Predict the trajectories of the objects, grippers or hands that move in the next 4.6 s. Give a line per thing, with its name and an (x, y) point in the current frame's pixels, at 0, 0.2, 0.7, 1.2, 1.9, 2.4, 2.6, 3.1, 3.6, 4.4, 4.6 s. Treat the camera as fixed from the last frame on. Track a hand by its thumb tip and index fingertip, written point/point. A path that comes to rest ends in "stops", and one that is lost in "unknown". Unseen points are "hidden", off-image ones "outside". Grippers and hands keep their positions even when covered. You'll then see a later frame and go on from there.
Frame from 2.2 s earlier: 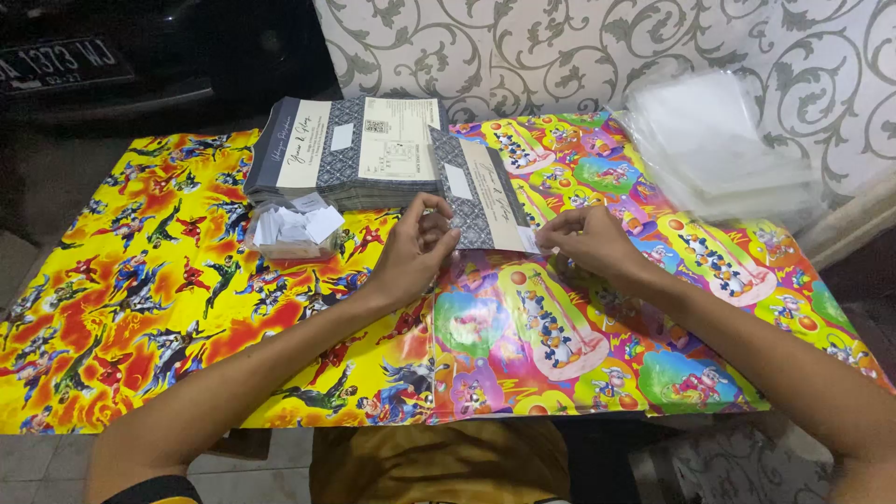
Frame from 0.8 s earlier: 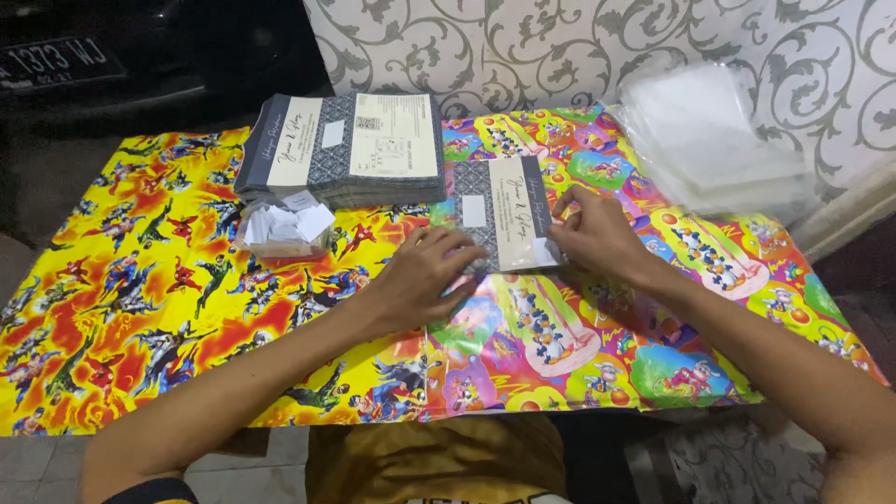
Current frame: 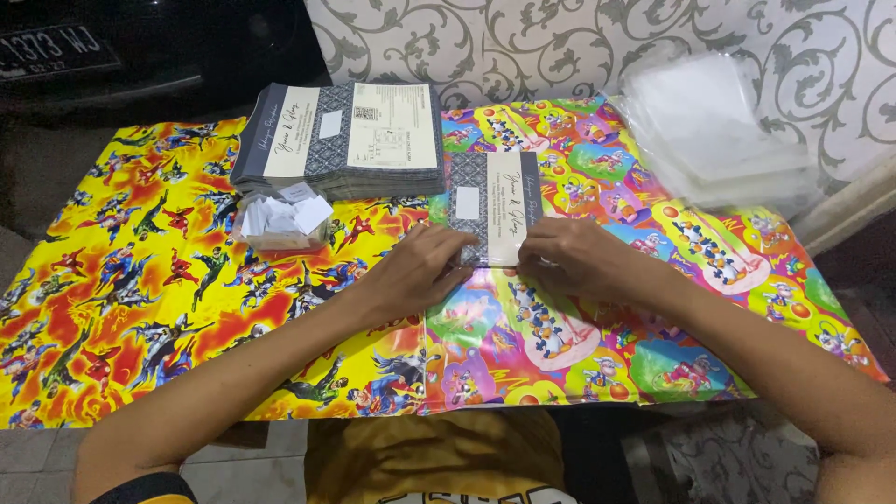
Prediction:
left hand: (470, 267)/(476, 247) (469, 266)/(469, 263) (464, 262)/(467, 263) (464, 262)/(464, 269) (467, 258)/(462, 260) (468, 255)/(461, 256) (468, 256)/(464, 247) (471, 254)/(470, 230) (464, 254)/(466, 253) (449, 249)/(462, 252) (448, 247)/(459, 250)

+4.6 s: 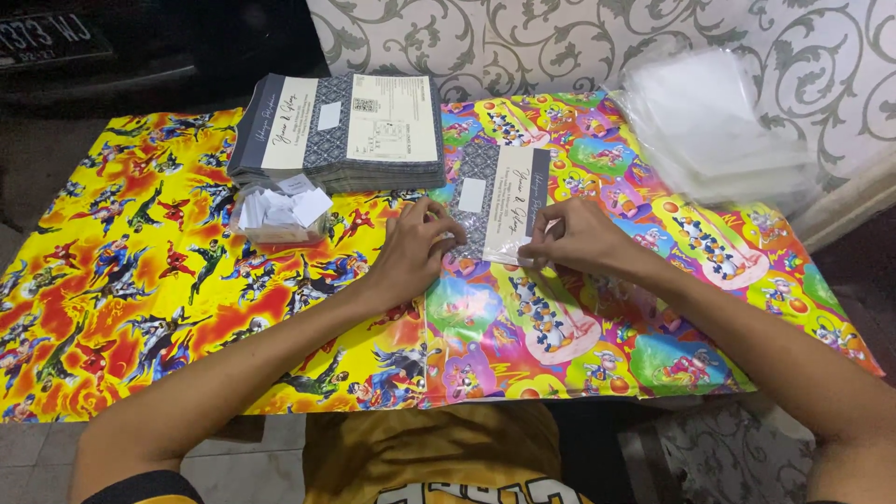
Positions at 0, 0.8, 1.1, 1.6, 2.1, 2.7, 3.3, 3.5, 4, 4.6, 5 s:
folded invitation card in clear plastic sleeve: (501, 202) (498, 199) (498, 199) (498, 198) (500, 199) (497, 197) (498, 196) (498, 198) (500, 199) (505, 195) (549, 141)
left hand: (449, 241)/(460, 244) (438, 257)/(482, 247) (459, 257)/(483, 250) (439, 256)/(493, 247) (439, 259)/(490, 246) (441, 257)/(483, 231) (444, 249)/(460, 252) (446, 249)/(459, 256) (448, 237)/(448, 215) (465, 260)/(473, 219) (472, 249)/(473, 206)
right hand: (524, 253)/(536, 252) (536, 245)/(545, 239) (535, 244)/(550, 237) (532, 243)/(557, 236) (541, 239)/(572, 221) (512, 249)/(514, 251) (507, 246)/(516, 254) (508, 249)/(517, 253) (538, 216)/(561, 225) (545, 205)/(585, 177) (570, 169)/(593, 141)

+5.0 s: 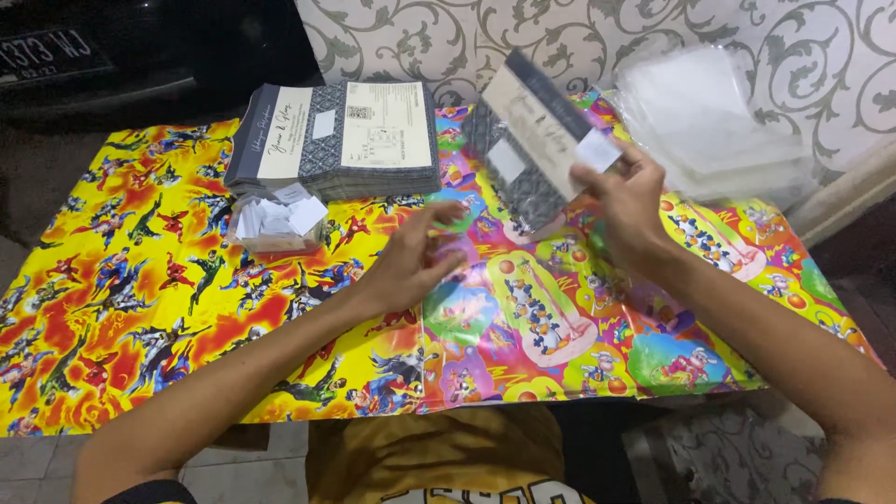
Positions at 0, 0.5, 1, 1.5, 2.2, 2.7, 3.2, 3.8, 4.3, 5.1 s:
folded invitation card in clear plastic sleeve: (539, 143) (488, 197) (491, 229) (467, 210) (491, 193) (487, 181) (486, 178) (485, 184) (487, 188) (481, 180)
left hand: (465, 253)/(464, 210) (431, 210)/(433, 219) (438, 214)/(433, 221) (437, 227)/(442, 212) (450, 231)/(449, 225) (425, 215)/(427, 199) (433, 223)/(425, 189) (439, 225)/(426, 197) (419, 212)/(416, 191) (406, 206)/(406, 203)
right hand: (561, 170)/(583, 142) (555, 179)/(555, 153) (551, 179)/(548, 166) (532, 223)/(537, 190) (510, 211)/(543, 197) (534, 190)/(546, 157) (535, 191)/(550, 158) (543, 193)/(555, 163) (534, 193)/(547, 158) (531, 188)/(536, 164)

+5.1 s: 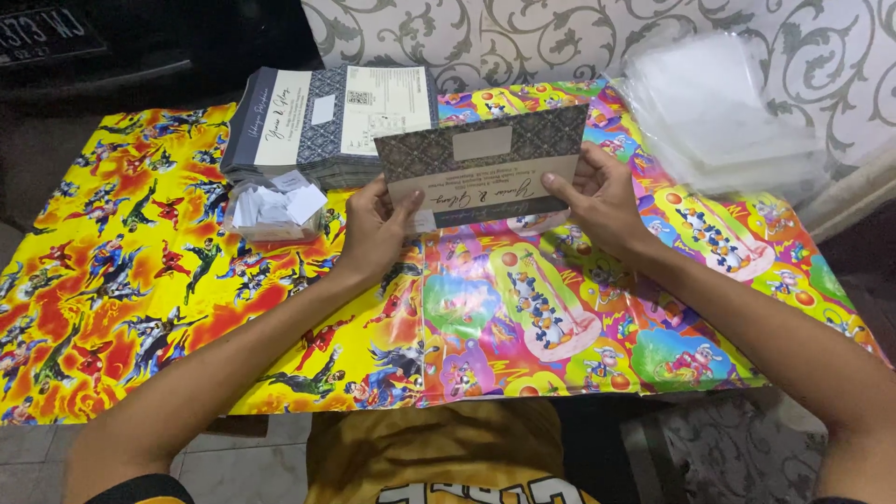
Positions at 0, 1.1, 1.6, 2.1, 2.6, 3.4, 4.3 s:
folded invitation card in clear plastic sleeve: (484, 171) (491, 183) (483, 176) (475, 172) (476, 171) (463, 166) (456, 161)
left hand: (407, 196)/(407, 194) (424, 203)/(427, 195) (414, 189)/(413, 203) (415, 182)/(404, 208) (412, 191)/(409, 208) (430, 205)/(421, 192) (448, 229)/(434, 212)
right hand: (536, 179)/(542, 155) (546, 196)/(552, 158) (550, 190)/(559, 159) (545, 189)/(553, 170) (553, 182)/(558, 154) (526, 188)/(520, 230) (501, 254)/(498, 239)

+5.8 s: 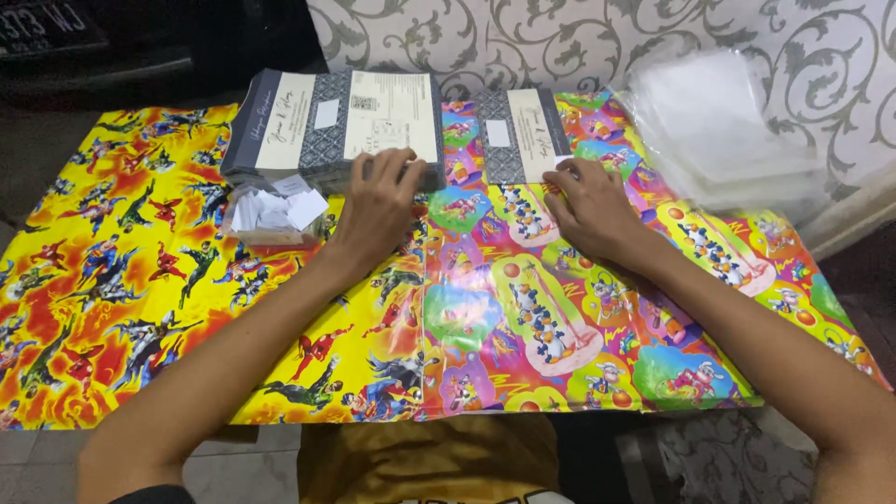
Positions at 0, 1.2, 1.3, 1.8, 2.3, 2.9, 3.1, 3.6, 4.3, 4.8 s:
navy and cream invitation card: (335, 118) (335, 118) (335, 118) (337, 120) (352, 124) (398, 130) (444, 144) (469, 170) (499, 213) (519, 207)
left hand: (409, 189)/(421, 170) (397, 176)/(410, 149) (392, 188)/(411, 158) (403, 198)/(412, 165) (401, 170)/(412, 178) (429, 208)/(430, 211) (445, 228)/(444, 231) (445, 214)/(446, 196) (500, 320)/(498, 326) (468, 261)/(473, 251)
right hand: (548, 195)/(544, 180) (541, 187)/(573, 210) (542, 190)/(571, 214) (541, 193)/(568, 218) (541, 203)/(566, 225) (539, 202)/(560, 215) (532, 204)/(543, 182) (528, 208)/(538, 160) (538, 213)/(526, 214) (574, 219)/(560, 225)

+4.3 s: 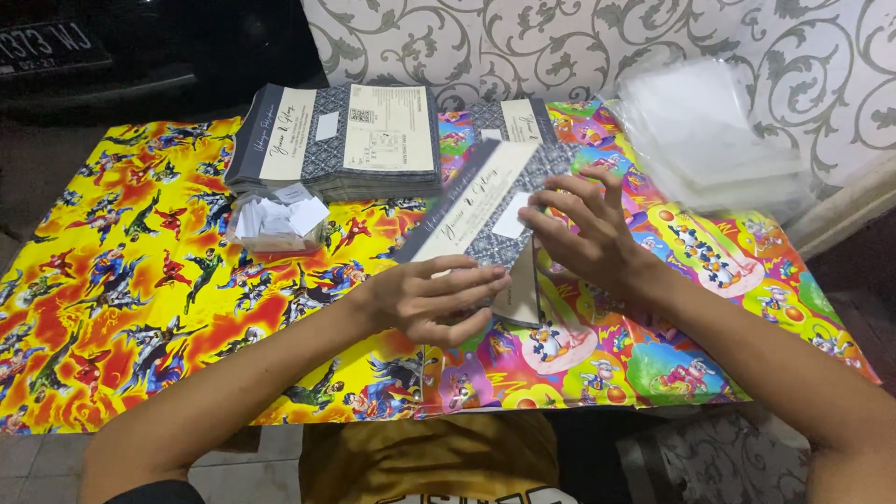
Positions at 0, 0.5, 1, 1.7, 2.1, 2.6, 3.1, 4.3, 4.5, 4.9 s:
navy and cream invitation card: (493, 213) (512, 207) (512, 214) (481, 230) (466, 240) (488, 270) (501, 225) (490, 223) (489, 222) (480, 241)
left hand: (497, 318)/(495, 323) (465, 262)/(470, 253) (448, 232)/(451, 188) (441, 206)/(443, 208) (437, 208)/(439, 210) (475, 241)/(484, 262) (410, 184)/(442, 207) (458, 216)/(452, 236) (437, 201)/(428, 209) (425, 185)/(429, 199)
right hand: (532, 215)/(520, 216) (566, 220)/(553, 226) (560, 219)/(551, 228) (546, 233)/(517, 227) (517, 261)/(506, 231) (509, 266)/(496, 224) (530, 246)/(530, 182) (526, 197)/(514, 222) (529, 195)/(522, 225) (521, 202)/(512, 234)

